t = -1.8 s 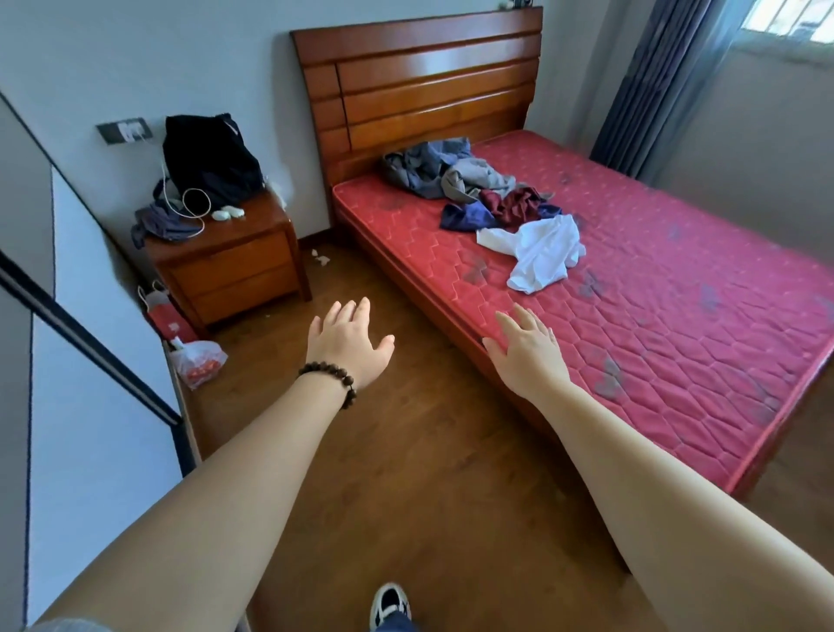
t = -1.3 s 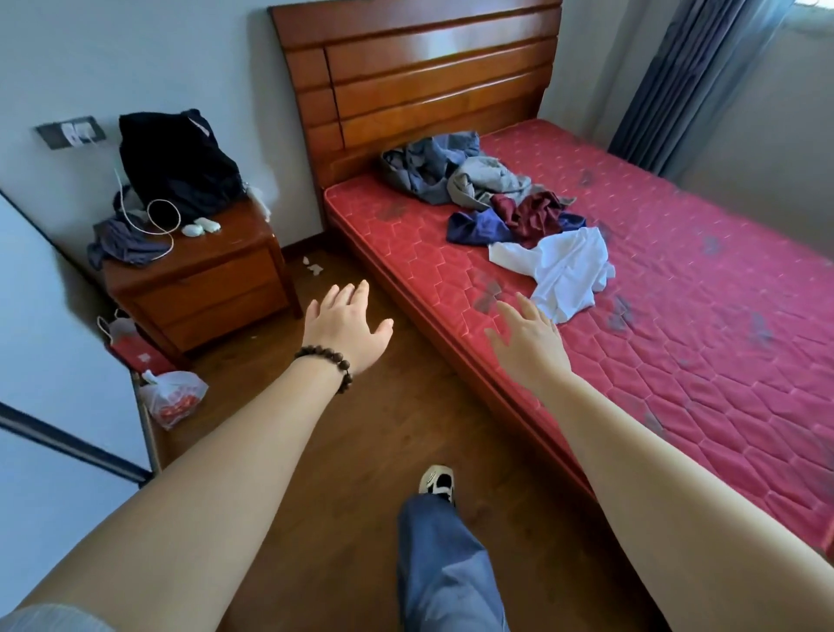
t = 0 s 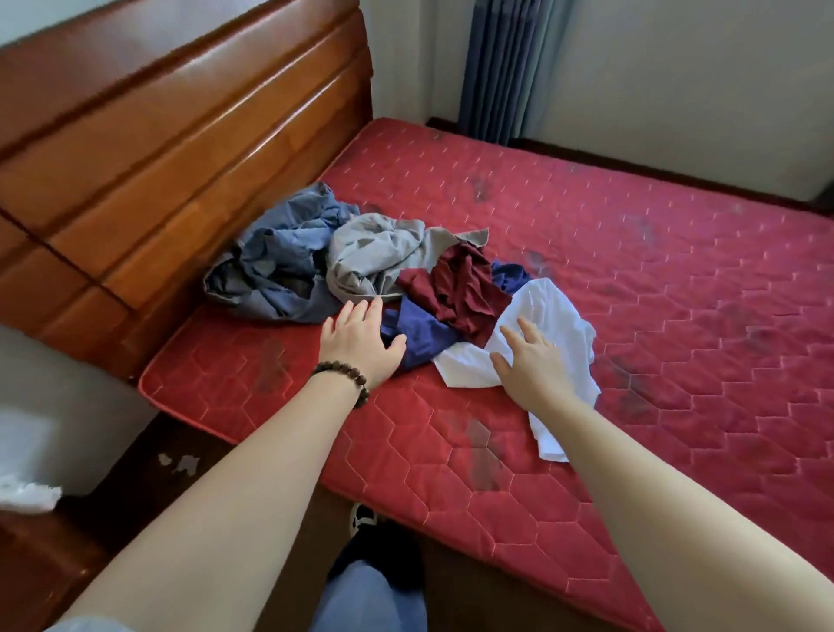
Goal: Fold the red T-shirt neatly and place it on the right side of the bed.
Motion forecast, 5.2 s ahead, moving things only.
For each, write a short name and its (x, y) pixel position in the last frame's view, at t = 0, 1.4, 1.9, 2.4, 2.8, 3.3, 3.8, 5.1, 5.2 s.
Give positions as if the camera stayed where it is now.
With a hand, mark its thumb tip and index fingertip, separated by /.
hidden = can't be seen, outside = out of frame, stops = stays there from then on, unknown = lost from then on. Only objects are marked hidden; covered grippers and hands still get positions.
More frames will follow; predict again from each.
dark red T-shirt: (460, 289) (460, 289) (457, 286) (456, 261) (452, 235) (481, 134) (545, 131) (524, 111) (523, 101)
left hand: (398, 332)/(373, 294) (451, 311)/(442, 283) (441, 306)/(443, 309) (461, 220)/(441, 227) (455, 116)/(445, 124) outside outside outside outside
right hand: (495, 350)/(504, 323) (468, 322)/(485, 292) (476, 313)/(476, 312) (506, 232)/(509, 237) (553, 146)/(555, 146) outside outside outside outside

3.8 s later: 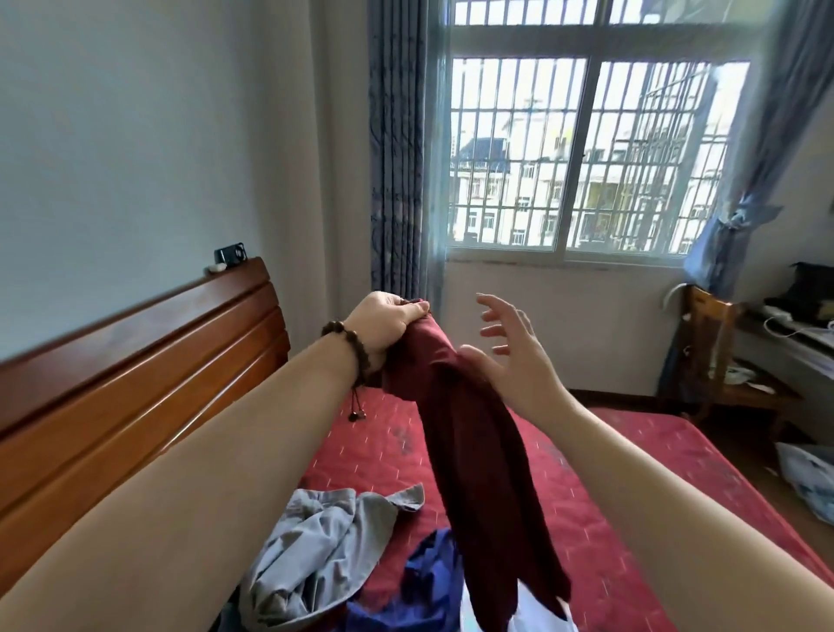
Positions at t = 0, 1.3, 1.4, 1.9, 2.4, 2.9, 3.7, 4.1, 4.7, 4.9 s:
dark red T-shirt: (480, 463) (459, 450) (457, 445) (452, 452) (447, 476) (442, 475) (444, 466) (463, 455) (507, 503) (539, 530)
left hand: (428, 306)/(425, 323) (405, 322)/(406, 325) (403, 310)/(399, 321) (410, 298)/(401, 313) (459, 296)/(449, 313) (461, 333)/(462, 318) (457, 366)/(429, 351) (409, 354)/(422, 364) (462, 424)/(461, 433) (502, 420)/(478, 439)
right hand: (450, 350)/(471, 298) (527, 298)/(516, 304) (530, 287)/(521, 294) (530, 297)/(529, 310) (482, 300)/(485, 309) (480, 303)/(474, 316) (461, 297)/(443, 287) (492, 292)/(487, 286) (581, 349)/(576, 339) (645, 372)/(636, 364)

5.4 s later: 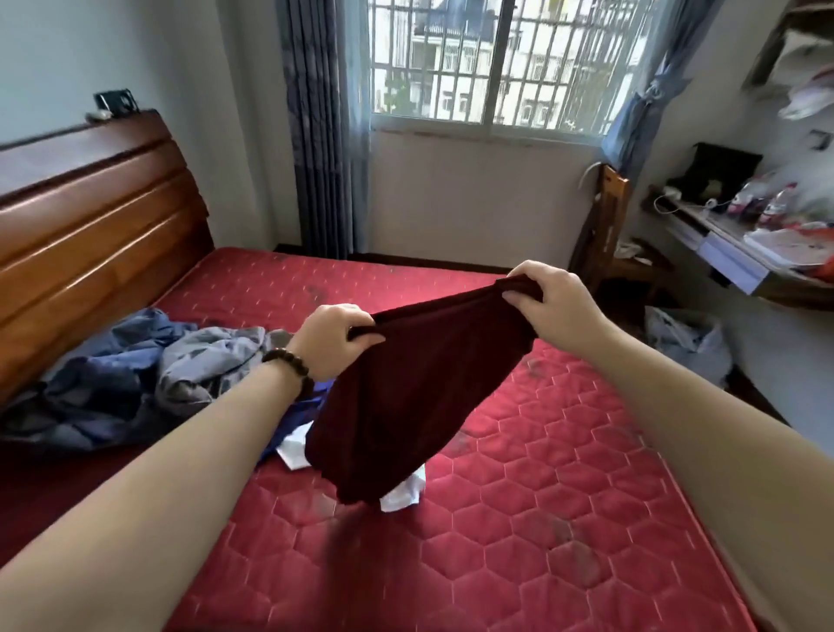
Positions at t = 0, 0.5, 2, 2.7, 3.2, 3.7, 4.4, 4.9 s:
dark red T-shirt: (407, 384) (521, 447) (494, 453) (487, 443) (487, 444) (484, 456) (482, 462) (516, 466)
left hand: (381, 337)/(377, 336) (470, 357)/(471, 363) (450, 419)/(445, 415) (445, 401)/(442, 399) (463, 410)/(454, 412) (441, 425)/(432, 431) (436, 425)/(430, 423) (479, 420)/(472, 418)
right hand: (506, 292)/(501, 288) (597, 297)/(589, 294) (510, 390)/(523, 379) (510, 373)/(513, 371) (460, 414)/(448, 404) (450, 412)/(437, 400) (495, 412)/(510, 408) (543, 414)/(554, 399)

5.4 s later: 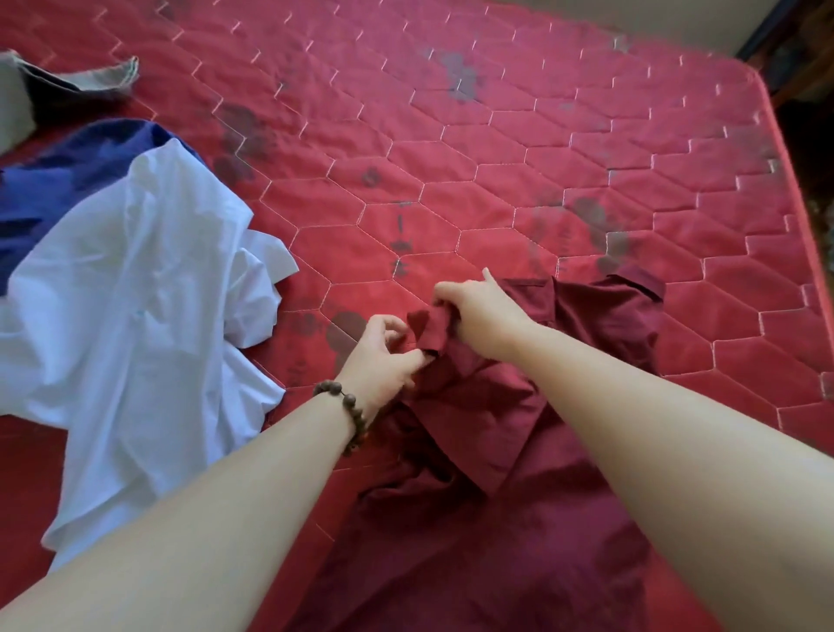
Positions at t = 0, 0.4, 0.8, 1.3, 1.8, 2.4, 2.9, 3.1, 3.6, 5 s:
dark red T-shirt: (502, 495) (512, 477) (511, 477) (509, 472) (516, 457) (513, 452) (516, 447) (506, 451) (491, 453) (476, 461)
left hand: (433, 351)/(414, 328) (429, 335)/(420, 326) (419, 316)/(414, 312) (450, 436)/(451, 364) (362, 336)/(353, 357) (349, 307)/(340, 354) (432, 291)/(437, 244) (434, 291)/(438, 261) (417, 290)/(406, 277) (489, 403)/(485, 363)
right hand: (464, 312)/(435, 304) (448, 252)/(467, 270) (456, 223)/(462, 240) (559, 338)/(489, 301) (454, 261)/(485, 275) (412, 248)/(438, 255) (546, 282)/(544, 260) (581, 284)/(585, 270) (597, 296)/(611, 288) (496, 363)/(508, 330)

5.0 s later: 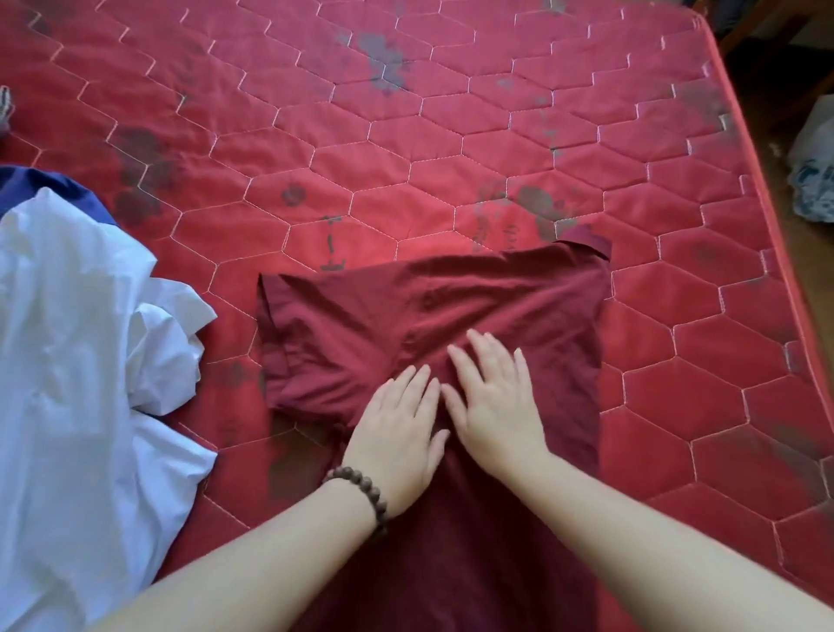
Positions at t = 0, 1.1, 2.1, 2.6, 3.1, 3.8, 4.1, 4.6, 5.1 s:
dark red T-shirt: (469, 456) (469, 456) (469, 456) (446, 448) (446, 453) (446, 487) (442, 489) (455, 504) (455, 504)
left hand: (440, 433)/(434, 386) outside outside outside outside outside outside outside outside
right hand: (445, 386)/(456, 347) outside outside outside outside outside outside outside outside

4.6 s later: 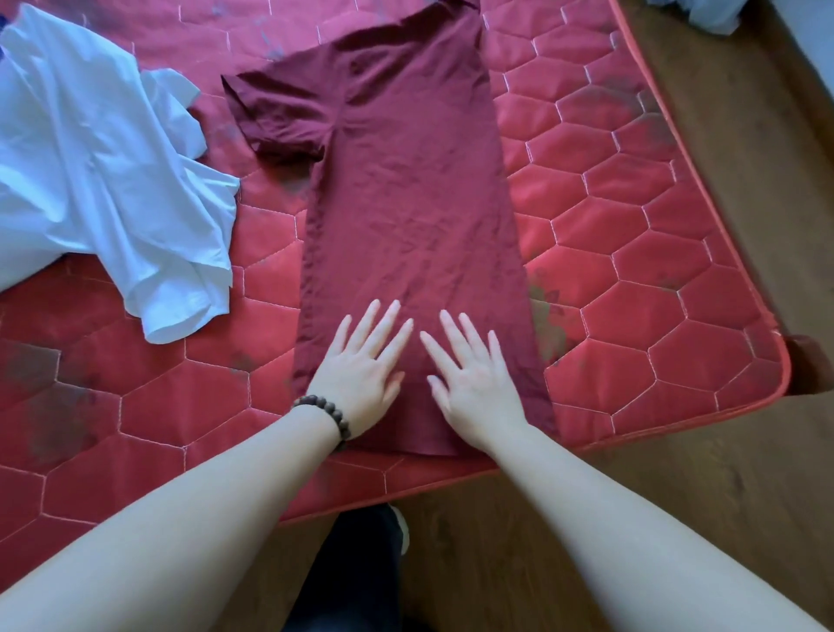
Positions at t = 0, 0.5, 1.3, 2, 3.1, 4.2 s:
dark red T-shirt: (414, 235) (414, 235) (414, 235) (425, 193) (423, 224) (433, 178)
left hand: (398, 374)/(405, 324) (375, 330)/(374, 294) (370, 159)/(351, 131) (370, 154)/(350, 123) (342, 162)/(353, 138) (387, 148)/(382, 128)
right hand: (431, 376)/(427, 334) (457, 312)/(469, 282) (342, 94)/(329, 66) (293, 55)/(288, 39) (413, 105)/(415, 104) (349, 95)/(332, 80)

